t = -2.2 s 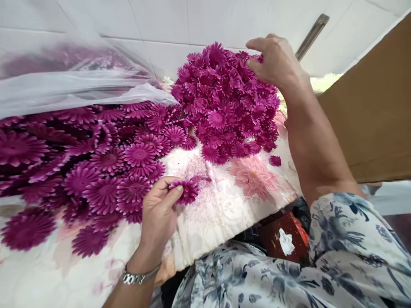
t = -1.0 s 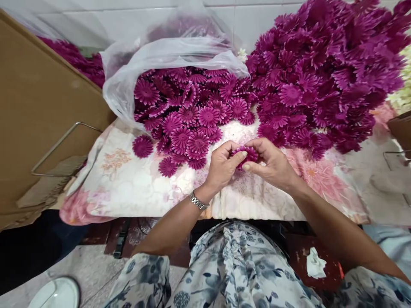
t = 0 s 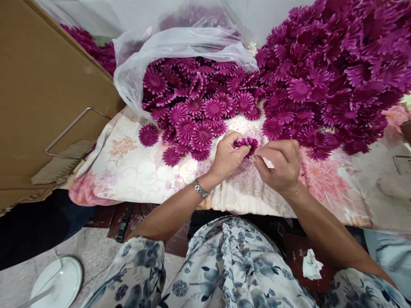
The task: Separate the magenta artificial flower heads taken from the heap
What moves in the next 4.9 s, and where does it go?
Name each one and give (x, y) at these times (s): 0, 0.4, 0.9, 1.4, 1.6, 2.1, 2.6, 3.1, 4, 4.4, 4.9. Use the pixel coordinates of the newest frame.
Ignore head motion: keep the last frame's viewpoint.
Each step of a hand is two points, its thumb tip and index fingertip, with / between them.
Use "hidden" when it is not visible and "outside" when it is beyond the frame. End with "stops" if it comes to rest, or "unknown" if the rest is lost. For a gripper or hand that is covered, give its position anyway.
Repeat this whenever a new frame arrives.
stack of magenta flower heads: (247, 146) (249, 148) (249, 149) (247, 146) (245, 146) (248, 151) (250, 148) (252, 154) (249, 152) (253, 150) (254, 151)
single magenta flower head: hidden hidden hidden (268, 143) (281, 145) hidden hidden hidden hidden hidden hidden
left hand: (249, 148)/(244, 148) (248, 143)/(251, 144) (249, 140)/(252, 146) (243, 134)/(240, 146) (243, 134)/(239, 145) (249, 139)/(248, 147) (251, 144)/(253, 143) (261, 152)/(258, 148) (251, 153)/(259, 141) (248, 149)/(256, 138) (250, 149)/(258, 142)
right hand: (251, 156)/(255, 152) (249, 151)/(248, 149) (254, 149)/(251, 151) (270, 140)/(270, 140) (289, 140)/(287, 140) (248, 152)/(250, 153) (266, 145)/(266, 149) (260, 151)/(262, 154) (253, 149)/(253, 151) (300, 149)/(301, 144) (267, 148)/(265, 151)

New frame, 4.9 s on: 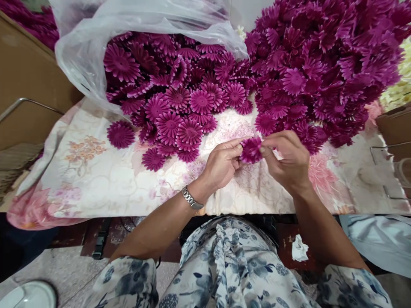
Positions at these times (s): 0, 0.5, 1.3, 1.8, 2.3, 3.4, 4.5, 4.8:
left hand: (247, 148)/(254, 139) (249, 148)/(255, 139) (247, 148)/(254, 143) (247, 146)/(254, 140) (248, 147)/(256, 138) (250, 159)/(257, 144) (243, 153)/(252, 138) (244, 153)/(252, 137)
right hand: (265, 147)/(263, 149) (287, 149)/(289, 149) (252, 150)/(251, 153) (282, 148)/(282, 149) (278, 147)/(282, 141) (252, 148)/(251, 152) (289, 138)/(290, 139) (294, 138)/(294, 140)

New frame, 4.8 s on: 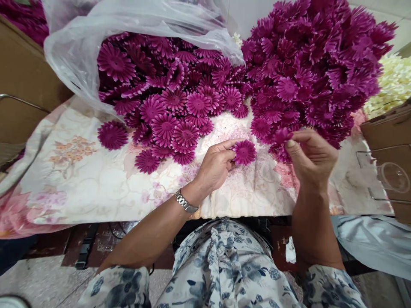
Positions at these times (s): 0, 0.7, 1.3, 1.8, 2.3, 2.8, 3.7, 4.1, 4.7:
stack of magenta flower heads: (244, 152) (243, 154) (243, 153) (241, 164) (242, 163) (244, 167) (240, 159) (241, 162) (242, 154)
left hand: (240, 156)/(248, 141) (242, 156)/(251, 141) (238, 156)/(248, 141) (245, 147)/(249, 151) (251, 155)/(245, 156) (255, 157)/(250, 158) (247, 149)/(244, 151) (247, 150)/(245, 151) (241, 166)/(249, 143)
right hand: (288, 143)/(287, 144) (250, 149)/(249, 152) (294, 148)/(295, 150) (284, 153)/(285, 152) (290, 148)/(288, 152) (253, 161)/(251, 161) (321, 142)/(323, 133) (257, 156)/(251, 155) (248, 159)/(245, 156)

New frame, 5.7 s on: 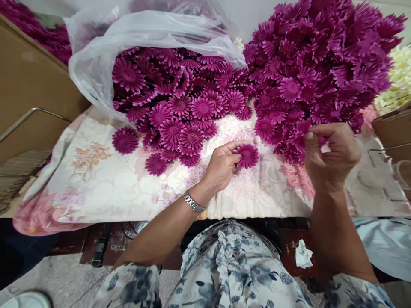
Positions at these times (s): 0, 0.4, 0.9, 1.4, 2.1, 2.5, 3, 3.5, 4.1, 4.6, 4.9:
left hand: (245, 160)/(251, 144) (243, 159)/(250, 144) (241, 158)/(247, 142) (245, 157)/(249, 142) (246, 165)/(256, 146) (245, 163)/(256, 147) (246, 161)/(251, 144) (246, 167)/(256, 146) (245, 163)/(255, 147) (249, 159)/(251, 142) (251, 153)/(246, 146)
right hand: (303, 136)/(300, 139) (300, 136)/(296, 139) (292, 151)/(287, 150) (293, 151)/(289, 148) (248, 156)/(248, 159) (261, 151)/(260, 155) (304, 142)/(301, 143) (247, 157)/(248, 160) (280, 143)/(276, 147) (382, 160)/(378, 153) outside

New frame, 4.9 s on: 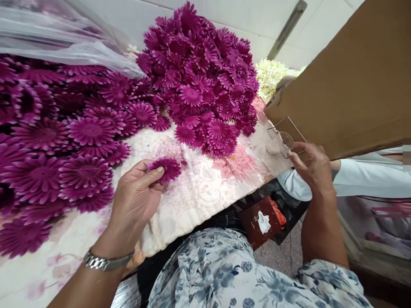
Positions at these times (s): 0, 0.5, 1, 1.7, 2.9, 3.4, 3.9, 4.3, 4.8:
stack of magenta flower heads: (166, 169) (165, 171) (163, 170) (163, 171) (156, 167) (161, 167) (162, 169) (161, 165) (170, 161)
left hand: (168, 168)/(160, 162) (168, 167)/(161, 163) (161, 172)/(152, 179) (162, 170)/(162, 173) (160, 171)/(159, 170) (163, 168)/(165, 165) (162, 165)/(161, 162) (160, 162)/(156, 158) (162, 161)/(161, 155)

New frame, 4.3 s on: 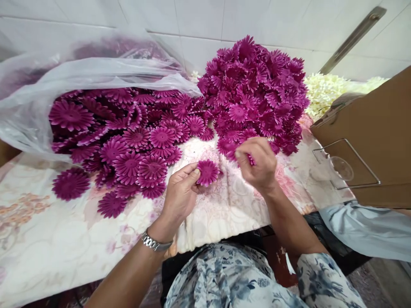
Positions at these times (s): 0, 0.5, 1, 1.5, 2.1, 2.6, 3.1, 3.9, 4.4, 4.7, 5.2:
stack of magenta flower heads: (207, 173) (216, 170) (217, 166) (214, 171) (212, 172) (212, 170) (215, 170) (217, 173) (213, 172) (198, 167) (214, 170)
left hand: (208, 170)/(203, 165) (210, 169)/(210, 164) (213, 165)/(213, 159) (215, 170)/(217, 166) (215, 170)/(215, 163) (210, 171)/(212, 161) (213, 169)/(214, 162) (218, 173)/(222, 158) (218, 171)/(219, 165) (203, 160)/(203, 163) (215, 168)/(218, 163)
right hand: (239, 152)/(237, 156) (251, 145)/(248, 143) (266, 136)/(262, 135) (216, 170)/(218, 172) (217, 172)/(215, 173) (227, 161)/(226, 162) (222, 163)/(225, 156) (216, 168)/(218, 173) (213, 172)/(224, 174) (227, 161)/(232, 161) (219, 166)/(220, 159)

